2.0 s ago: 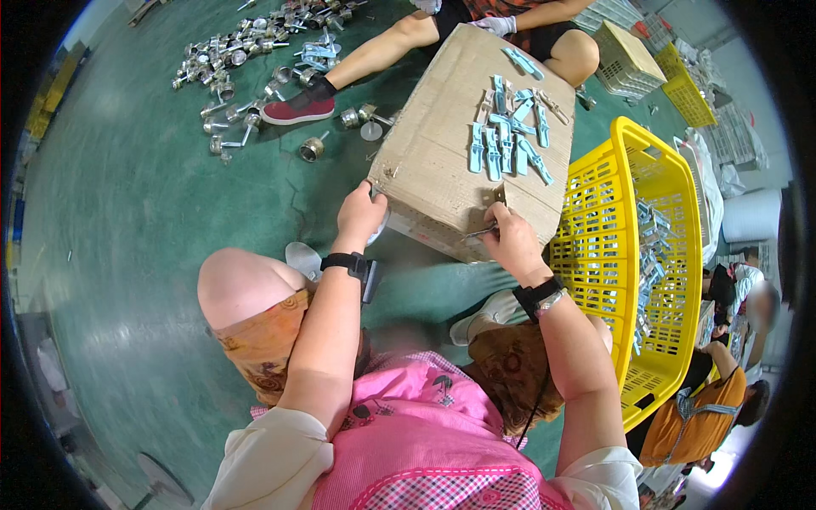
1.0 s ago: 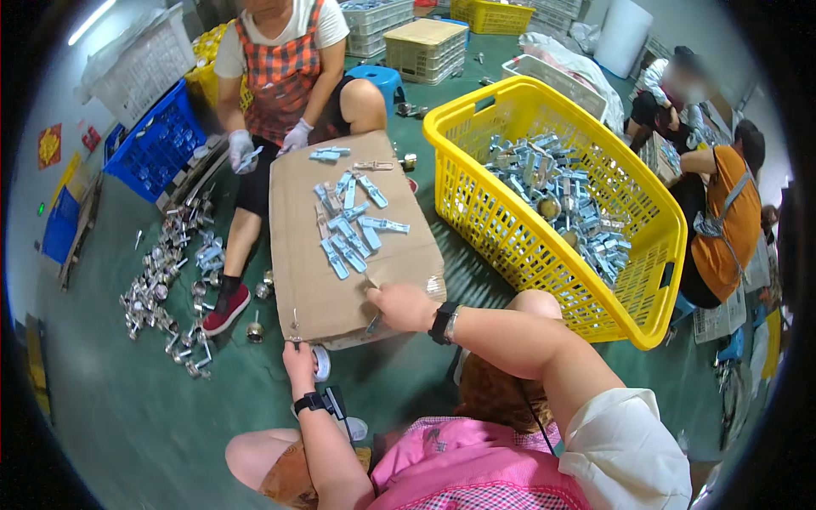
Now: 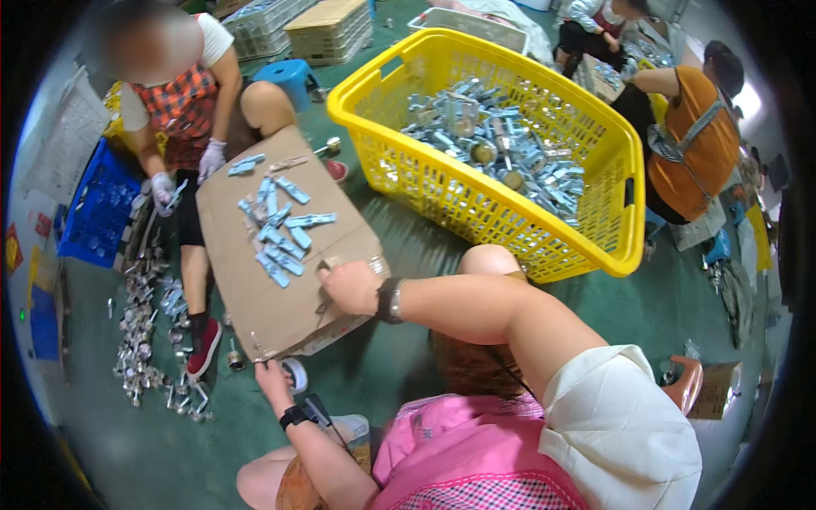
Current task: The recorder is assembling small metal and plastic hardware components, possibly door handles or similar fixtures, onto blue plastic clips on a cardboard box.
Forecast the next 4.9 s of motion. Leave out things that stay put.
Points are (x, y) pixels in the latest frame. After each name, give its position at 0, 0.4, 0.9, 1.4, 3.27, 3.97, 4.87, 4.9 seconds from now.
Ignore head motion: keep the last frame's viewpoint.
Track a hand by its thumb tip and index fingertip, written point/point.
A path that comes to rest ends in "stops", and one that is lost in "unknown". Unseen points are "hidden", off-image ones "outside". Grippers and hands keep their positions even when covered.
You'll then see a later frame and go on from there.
Y-shaped metal tool: (329, 286) (310, 288) (313, 288) (311, 291) (330, 284) stops
right hand: (333, 296)/(332, 288) (319, 294)/(318, 287) (320, 295)/(319, 287) (321, 309)/(325, 303) (337, 292)/(332, 277) stops

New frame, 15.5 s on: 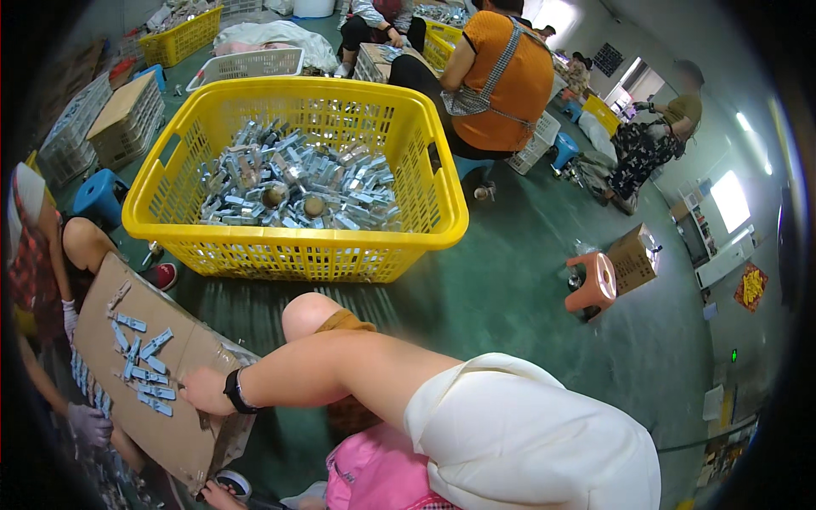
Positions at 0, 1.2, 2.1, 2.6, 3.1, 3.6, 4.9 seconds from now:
roll of clear tape: (232, 486) (231, 477) (229, 463) (235, 471) (240, 477) (241, 479) (236, 473)
left hand: (215, 481)/(212, 481) (204, 472)/(207, 471) (201, 458)/(199, 455) (209, 467)/(205, 462) (212, 472)/(207, 467) (213, 474)/(210, 469) (208, 470)/(204, 465)
right hand: (199, 400)/(198, 395) (210, 388)/(210, 385) (253, 264)/(249, 244) (357, 244)/(363, 229) (357, 246)/(363, 230) stops

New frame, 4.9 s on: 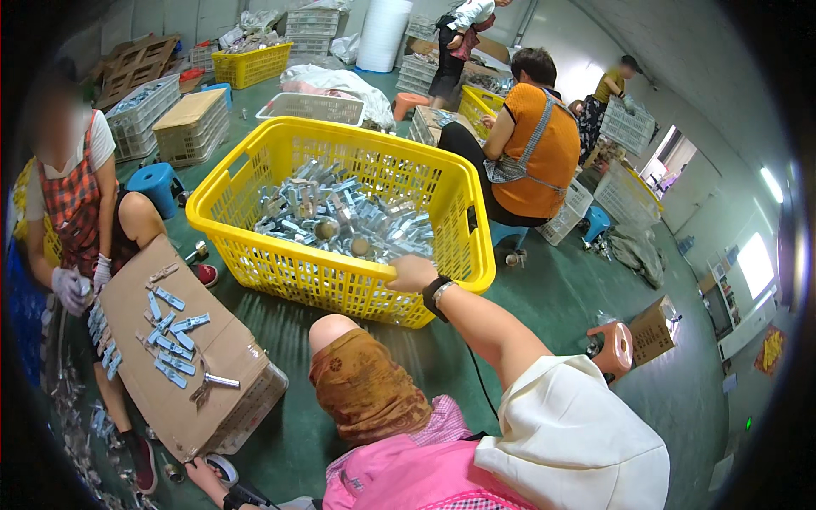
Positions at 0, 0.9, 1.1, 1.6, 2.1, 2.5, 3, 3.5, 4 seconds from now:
left hand: (193, 457)/(190, 452) (194, 456)/(192, 451) (197, 466)/(197, 463) (205, 455)/(204, 453) stops
right hand: (390, 284)/(394, 275) (392, 284)/(396, 273) (383, 287)/(388, 275) (396, 273)/(399, 262) (395, 280)/(395, 267) (232, 348)/(210, 323) (218, 372)/(215, 370) (227, 380)/(222, 377) (225, 381)/(222, 379)

